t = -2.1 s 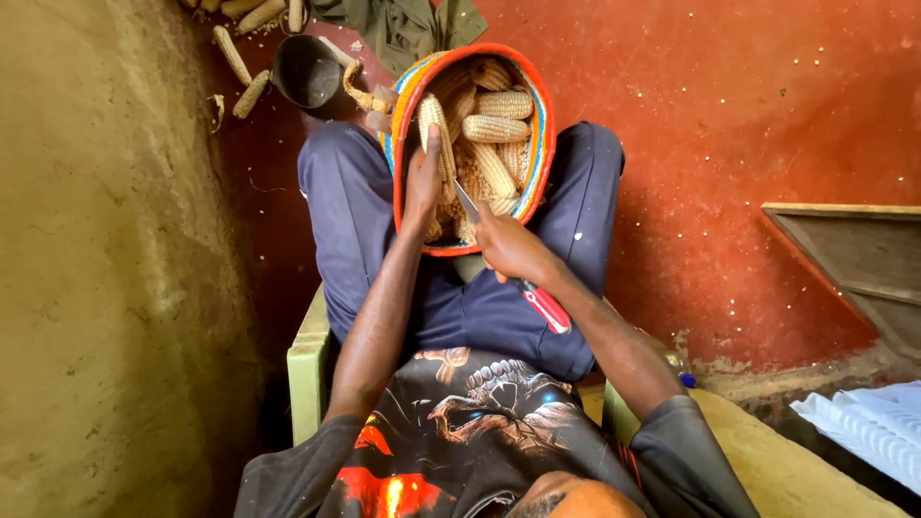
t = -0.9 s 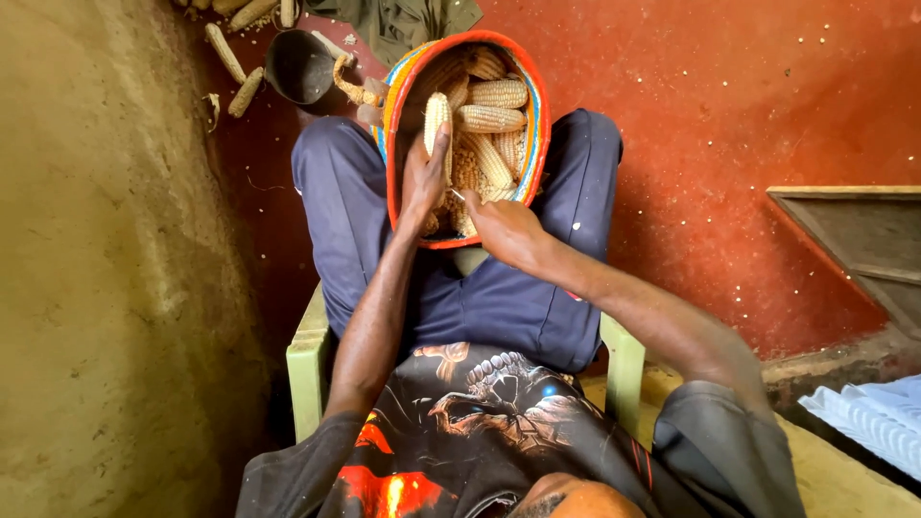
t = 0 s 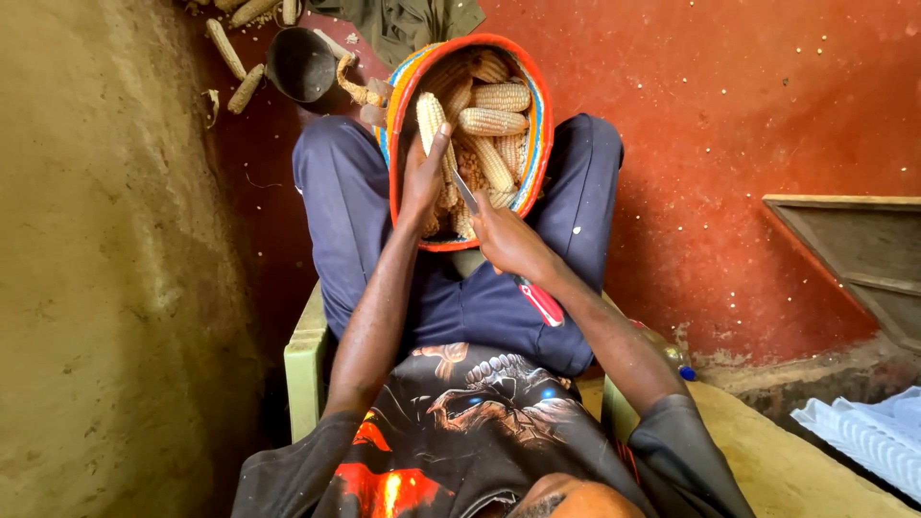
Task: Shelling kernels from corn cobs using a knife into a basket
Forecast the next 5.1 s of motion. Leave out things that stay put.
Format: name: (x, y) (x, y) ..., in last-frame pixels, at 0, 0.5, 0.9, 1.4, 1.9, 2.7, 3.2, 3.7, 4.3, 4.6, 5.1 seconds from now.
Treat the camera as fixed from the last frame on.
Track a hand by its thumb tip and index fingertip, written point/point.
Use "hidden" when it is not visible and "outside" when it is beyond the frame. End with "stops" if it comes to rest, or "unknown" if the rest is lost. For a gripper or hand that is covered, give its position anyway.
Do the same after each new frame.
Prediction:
knife with red and black handle: (505, 258) (495, 253) (508, 250) (516, 245) (502, 260) (518, 250) (509, 256) (528, 252) (516, 244) (516, 245) (504, 251)
left hand: (438, 120)/(440, 125) (428, 125)/(440, 149) (455, 122)/(439, 128) (461, 126)/(450, 128) (436, 119)/(440, 139) (443, 124)/(447, 146) (443, 126)/(446, 137) (482, 151)/(451, 144) (467, 129)/(443, 141) (476, 155)/(431, 116) (464, 151)/(420, 121)
right hand: (474, 224)/(469, 218) (459, 216)/(457, 203) (477, 221)/(470, 200) (491, 217)/(481, 200) (474, 226)/(471, 217) (486, 223)/(486, 206) (480, 221)/(479, 213) (496, 227)/(487, 210) (477, 221)/(472, 206) (479, 215)/(478, 208) (470, 221)/(472, 210)

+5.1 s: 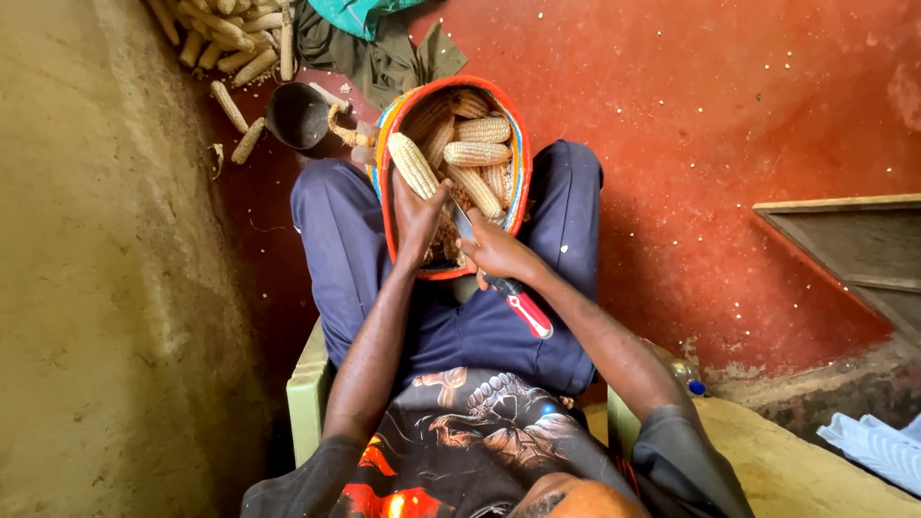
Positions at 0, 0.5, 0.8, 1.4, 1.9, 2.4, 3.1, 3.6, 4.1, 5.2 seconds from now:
knife with red and black handle: (495, 275) (496, 272) (493, 268) (488, 273) (479, 276) (462, 272) (462, 271) (461, 272) (461, 272) (475, 266)
left hand: (451, 184)/(408, 160) (448, 172)/(422, 156) (434, 165)/(431, 152) (455, 178)/(436, 167) (452, 179)/(436, 165) (453, 183)/(437, 169) (448, 184)/(441, 167) (448, 185)/(440, 169) (449, 185)/(440, 168) (440, 158)/(433, 157)
right hand: (460, 249)/(462, 238) (471, 247)/(471, 191) (467, 247)/(460, 189) (462, 253)/(452, 199) (451, 257)/(453, 219) (497, 278)/(486, 254) (587, 448)/(586, 407) (552, 454)/(555, 414) (546, 447)/(537, 417) (465, 245)/(451, 191)

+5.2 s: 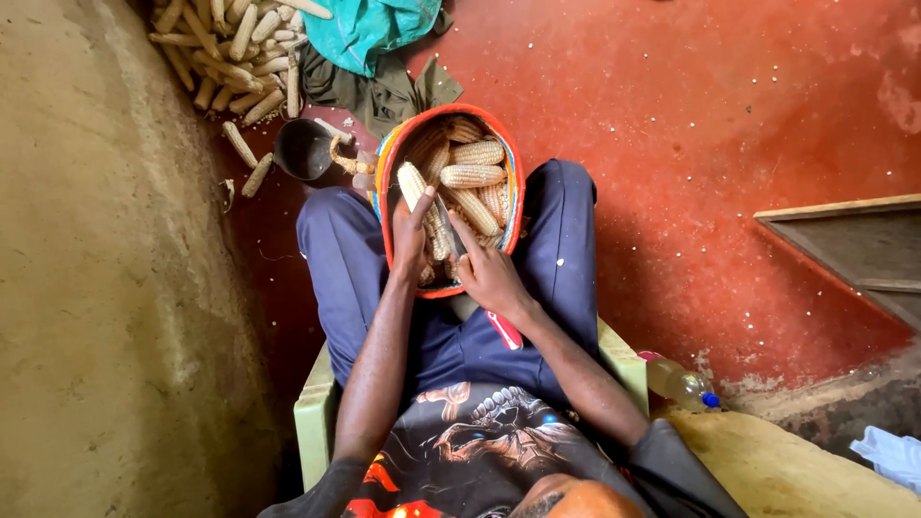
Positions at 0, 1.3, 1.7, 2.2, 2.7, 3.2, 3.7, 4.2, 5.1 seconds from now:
left hand: (436, 180)/(430, 180) (442, 185)/(427, 183) (446, 197)/(424, 184) (444, 203)/(423, 182) (438, 202)/(420, 189) (445, 193)/(430, 188) (442, 200)/(422, 187) (435, 191)/(420, 180) (442, 188)/(427, 188)

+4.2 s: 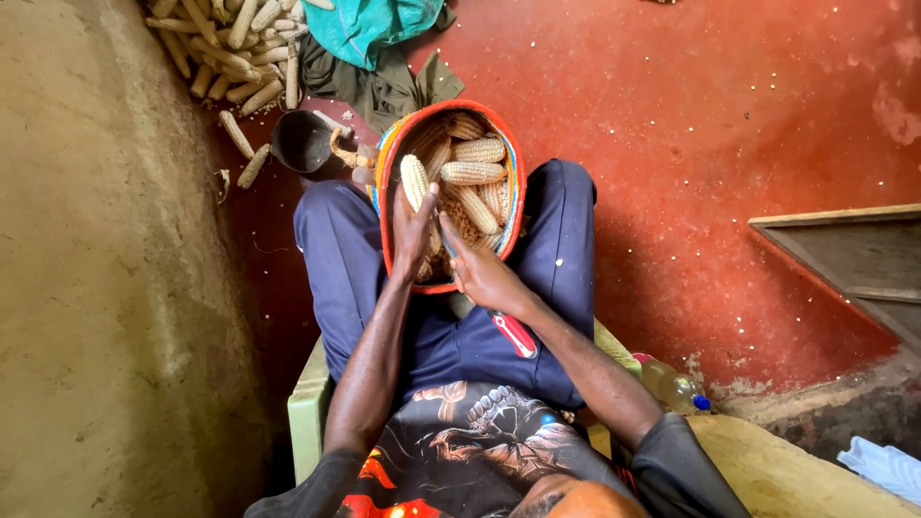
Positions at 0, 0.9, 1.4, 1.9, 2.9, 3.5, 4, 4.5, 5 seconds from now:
left hand: (435, 186)/(419, 175) (441, 183)/(426, 183) (399, 180)/(434, 207) (396, 180)/(436, 200) (441, 191)/(430, 198) (416, 180)/(430, 196) (411, 181)/(421, 195) stops

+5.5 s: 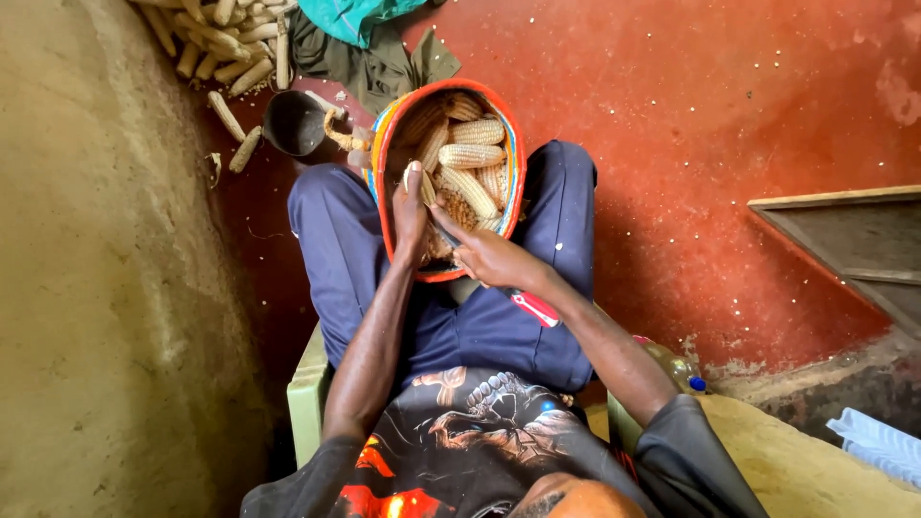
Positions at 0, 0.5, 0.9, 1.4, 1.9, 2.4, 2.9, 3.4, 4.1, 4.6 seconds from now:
knife with red and black handle: (491, 275) (485, 275) (475, 280) (485, 275) (477, 280) (489, 274) (475, 274) (471, 280) (477, 276) (485, 278)
left hand: (415, 163)/(427, 183) (408, 156)/(414, 163) (409, 158)/(411, 163) (418, 160)/(429, 181) (408, 161)/(416, 175) (425, 165)/(431, 159) (389, 165)/(417, 166) (400, 173)/(414, 166) (424, 167)/(427, 184) (421, 169)/(427, 181)
right hand: (459, 253)/(429, 209) (458, 250)/(434, 203) (457, 261)/(426, 205) (451, 254)/(424, 214) (441, 264)/(422, 220) (463, 243)/(438, 202) (455, 246)/(431, 202) stops

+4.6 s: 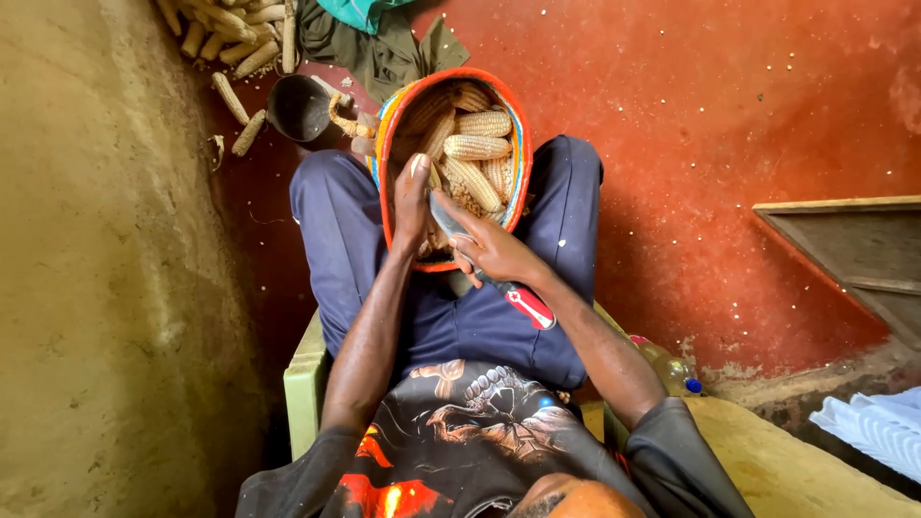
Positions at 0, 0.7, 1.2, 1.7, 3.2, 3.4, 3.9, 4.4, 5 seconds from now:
knife with red and black handle: (488, 270) (479, 267) (469, 273) (478, 267) (477, 275) (478, 275) (487, 272) (488, 267) (482, 276)
left hand: (427, 158)/(433, 170) (402, 151)/(433, 165) (404, 156)/(426, 169) (413, 157)/(428, 174) (410, 156)/(439, 175) (412, 155)/(437, 172) (411, 146)/(434, 162) (385, 146)/(419, 152) (411, 151)/(429, 146)
right hand: (455, 241)/(430, 199) (456, 231)/(433, 181) (451, 237)/(431, 178) (447, 231)/(425, 183) (457, 238)/(431, 182) (455, 235)/(434, 179) (460, 248)/(433, 205) (444, 251)/(454, 177) (461, 250)/(441, 203)

